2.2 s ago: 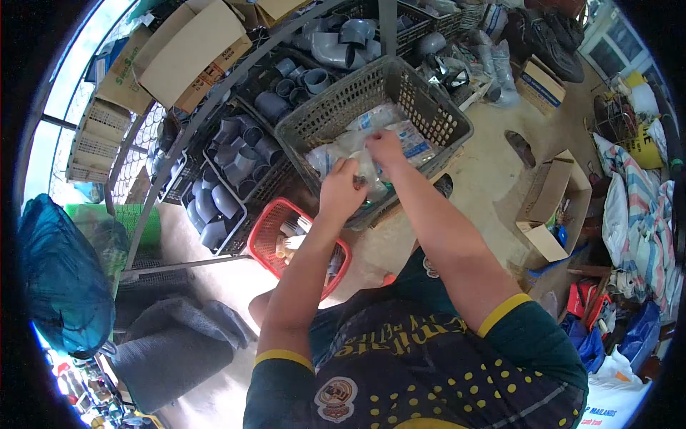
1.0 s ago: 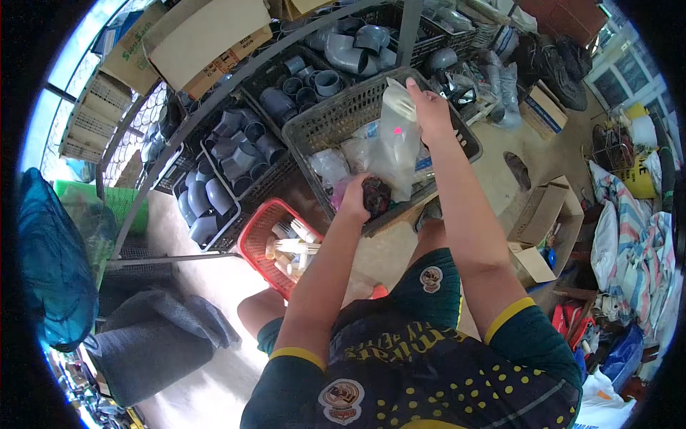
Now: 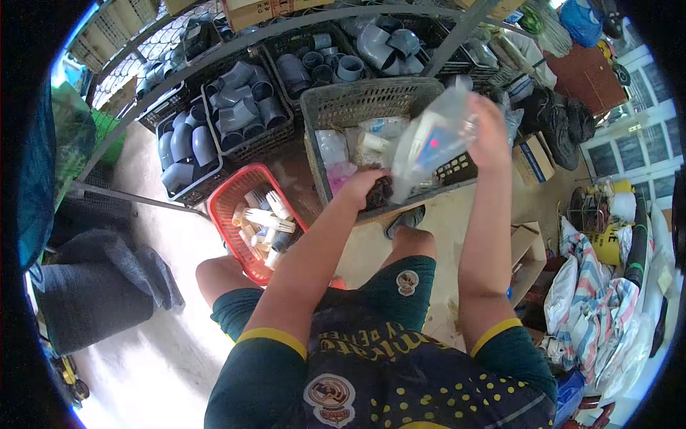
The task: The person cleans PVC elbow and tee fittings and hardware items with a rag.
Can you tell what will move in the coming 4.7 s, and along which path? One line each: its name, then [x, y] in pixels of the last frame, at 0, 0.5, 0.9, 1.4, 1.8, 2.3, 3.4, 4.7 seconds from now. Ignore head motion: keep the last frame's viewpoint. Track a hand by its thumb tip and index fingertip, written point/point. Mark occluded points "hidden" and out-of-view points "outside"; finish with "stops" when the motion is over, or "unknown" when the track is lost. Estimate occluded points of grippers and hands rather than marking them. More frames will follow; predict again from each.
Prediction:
clear plastic bag: [432, 139] [418, 146] [429, 136] [405, 139] [426, 129] [460, 134] [425, 94] [404, 107]
dark patterned rag: [378, 193] [367, 197] [379, 209] [370, 207] [382, 218] [375, 191] [390, 198] [377, 179]
white slotted foot valve: hidden hidden [427, 176] [405, 165] [414, 151] [428, 142] [396, 130] [411, 136]
white slotted foot valve: hidden hidden [397, 152] [378, 164] [398, 166] [429, 169] [427, 136] [405, 175]
left hand: [387, 162]/[388, 167] [384, 162]/[368, 136] [396, 172]/[391, 159] [363, 145]/[381, 155] [399, 193]/[394, 161] [388, 147]/[386, 142] [402, 165]/[400, 142] [385, 137]/[393, 133]
right hand: [472, 97]/[466, 100] [487, 119]/[474, 119] [467, 115]/[459, 105] [458, 108]/[438, 111] [432, 141]/[423, 130] [483, 156]/[463, 128] [429, 160]/[435, 117] [429, 124]/[421, 130]

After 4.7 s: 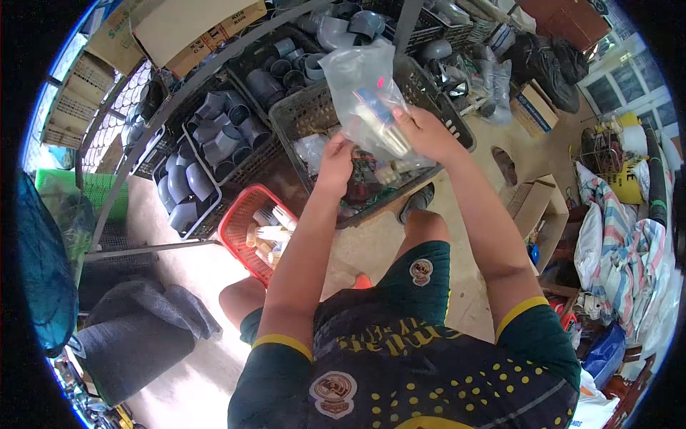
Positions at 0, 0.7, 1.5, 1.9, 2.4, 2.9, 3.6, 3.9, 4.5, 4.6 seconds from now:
clear plastic bag: [367, 99] [377, 107] [469, 146] [558, 256] hidden hidden hidden hidden hidden hidden
dark patterned rag: [360, 180] [378, 188] [333, 186] [329, 180] [340, 184] [416, 274] [362, 356] [355, 353] [364, 357] [364, 350]
white slotted foot valve: [383, 127] [366, 144] [342, 134] [342, 155] [378, 186] [434, 240] [365, 320] [360, 325] [366, 331] [367, 334]
left hand: [357, 135]/[365, 128] [377, 151]/[371, 138] [325, 142]/[324, 144] [342, 154]/[326, 155] [348, 161]/[340, 154] [420, 236]/[419, 223] [363, 357]/[346, 345] [370, 334]/[352, 331] [351, 378]/[348, 363] [336, 367]/[322, 332]
right hand: [395, 111]/[392, 117] [404, 133]/[401, 128] [475, 155]/[474, 149] [552, 265]/[557, 266] [588, 354]/[582, 346] [467, 266]/[481, 226] [379, 334]/[369, 316] [367, 341]/[354, 318] [367, 327]/[360, 299] [370, 334]/[363, 304]

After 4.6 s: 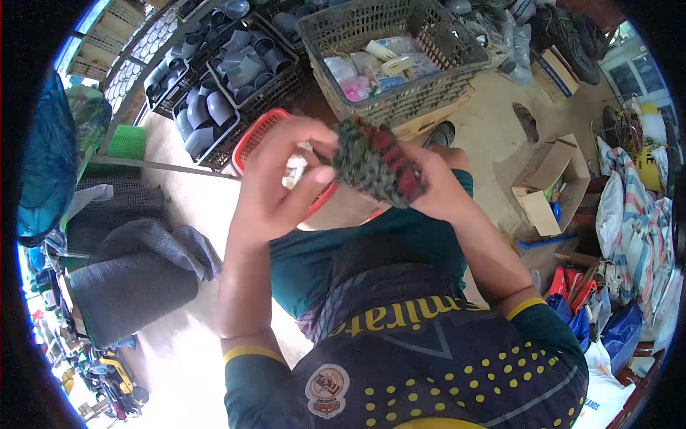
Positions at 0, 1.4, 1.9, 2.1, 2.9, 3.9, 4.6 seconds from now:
dark patterned rag: [375, 161] [372, 216] [360, 170] [372, 201] [336, 158] [286, 170] [294, 171]
white slotted foot valve: [380, 198] [408, 167] [371, 126] [383, 154] [353, 124] hidden [363, 200]
left hand: [335, 179]/[323, 136] [390, 232]/[373, 131] [389, 169]/[368, 120] [385, 204]/[381, 149] [368, 160]/[352, 129] [251, 162]/[270, 139] [282, 145]/[286, 142]
right hand: [384, 192]/[377, 151] [392, 215]/[393, 188] [335, 120]/[330, 108] [343, 164]/[350, 159] [315, 107]/[312, 97] [351, 173]/[363, 140] [341, 171]/[328, 184]

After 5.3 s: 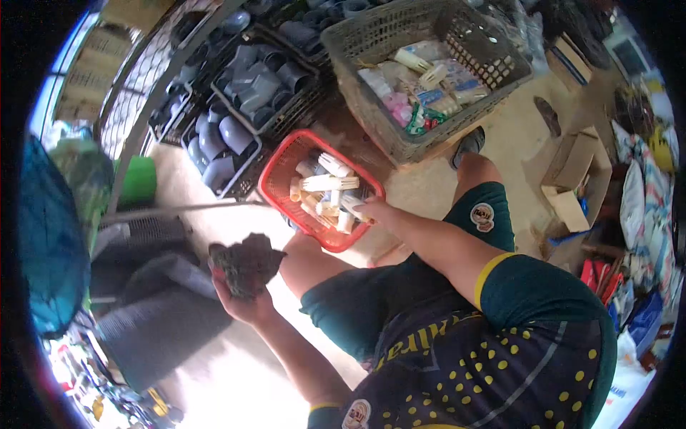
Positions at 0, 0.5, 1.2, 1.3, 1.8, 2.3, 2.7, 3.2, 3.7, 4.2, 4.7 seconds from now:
dark patterned rag: [248, 265] [262, 197] [313, 231] [328, 240] [473, 337] [437, 272] [471, 309] [385, 314] [390, 308] [428, 349] [430, 274]
white slotted foot valve: [432, 76] [404, 56] [421, 138] [430, 212] [476, 273] [446, 225] [475, 245] [381, 266] [411, 264] [466, 302] [448, 274]
left hand: [215, 280]/[215, 255] [266, 221]/[248, 200] [297, 234]/[313, 199] [307, 225]/[338, 200] [473, 281]/[494, 281] [468, 260]/[442, 220] [466, 286]/[482, 248] [373, 304]/[393, 228] [381, 289]/[368, 214] [471, 340]/[480, 297] [462, 285]/[368, 230]
right hand: [351, 210]/[354, 214] [405, 65]/[393, 51] [442, 129]/[437, 98] [446, 221]/[443, 168] [507, 334]/[503, 315] [456, 255]/[465, 243] [489, 305]/[497, 289] [452, 276]/[464, 238] [435, 295]/[443, 243] [499, 324]/[466, 332] [409, 280]/[412, 245]

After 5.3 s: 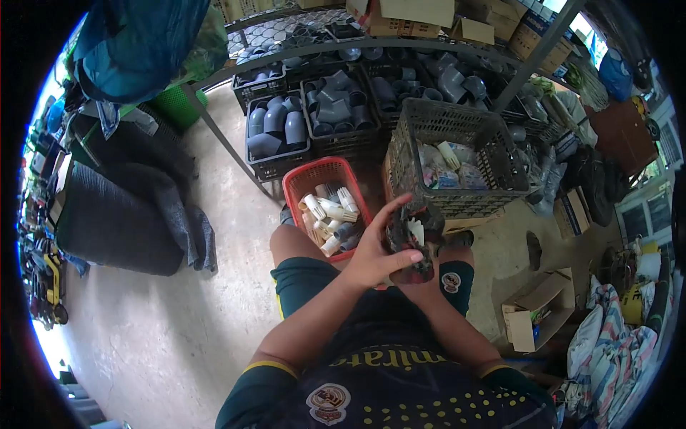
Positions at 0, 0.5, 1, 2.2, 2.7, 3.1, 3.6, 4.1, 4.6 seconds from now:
dark patterned rag: [414, 238] [425, 278] [372, 220] [351, 199] [347, 172] [348, 183] [408, 203] [421, 235] [411, 296]
white slotted foot valve: [416, 231] [399, 224] [385, 218] [363, 195] [363, 195] hidden hidden hidden hidden
white slotted foot valve: [449, 156] [449, 156] [449, 156] [449, 156] [452, 152] [473, 166] [395, 233] [439, 241] [452, 257]
left hand: [421, 252]/[411, 199] [432, 299]/[450, 278] [374, 196]/[369, 203] [340, 187]/[333, 177] [329, 184]/[334, 176] [336, 165]/[337, 152] [372, 206]/[369, 185] [418, 261]/[433, 205] [408, 292]/[437, 244]
right hand: [383, 271]/[399, 239] [423, 295]/[401, 262] [370, 241]/[379, 214] [449, 150]/[457, 142] [455, 153]/[458, 148] [488, 164]/[492, 153] [408, 245]/[414, 226] [429, 256]/[444, 228] [468, 289]/[466, 252]

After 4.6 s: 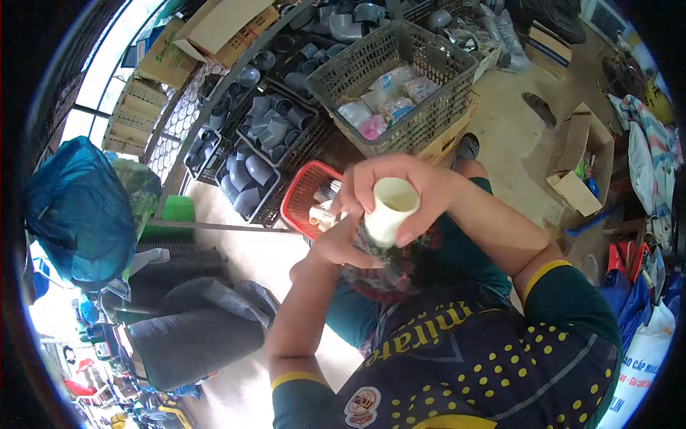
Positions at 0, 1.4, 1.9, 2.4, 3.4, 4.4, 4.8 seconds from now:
dark patterned rag: [388, 266] [311, 219] [325, 205] [370, 249] [312, 213] [262, 239] [275, 224]
white slotted foot valve: [390, 210] [276, 211] [361, 223] hidden hidden [362, 208] [362, 208]
left hand: [379, 266]/[385, 199] [303, 220]/[276, 184] [300, 204]/[300, 177] [348, 277]/[331, 210] [299, 220]/[303, 189] [249, 254]/[248, 230] [256, 236]/[263, 217]
right hand: [401, 247]/[371, 212] [381, 207]/[381, 201] [358, 240]/[359, 205] [386, 270]/[352, 268] [350, 243]/[342, 253] [361, 239]/[359, 232] [347, 119]/[342, 119]

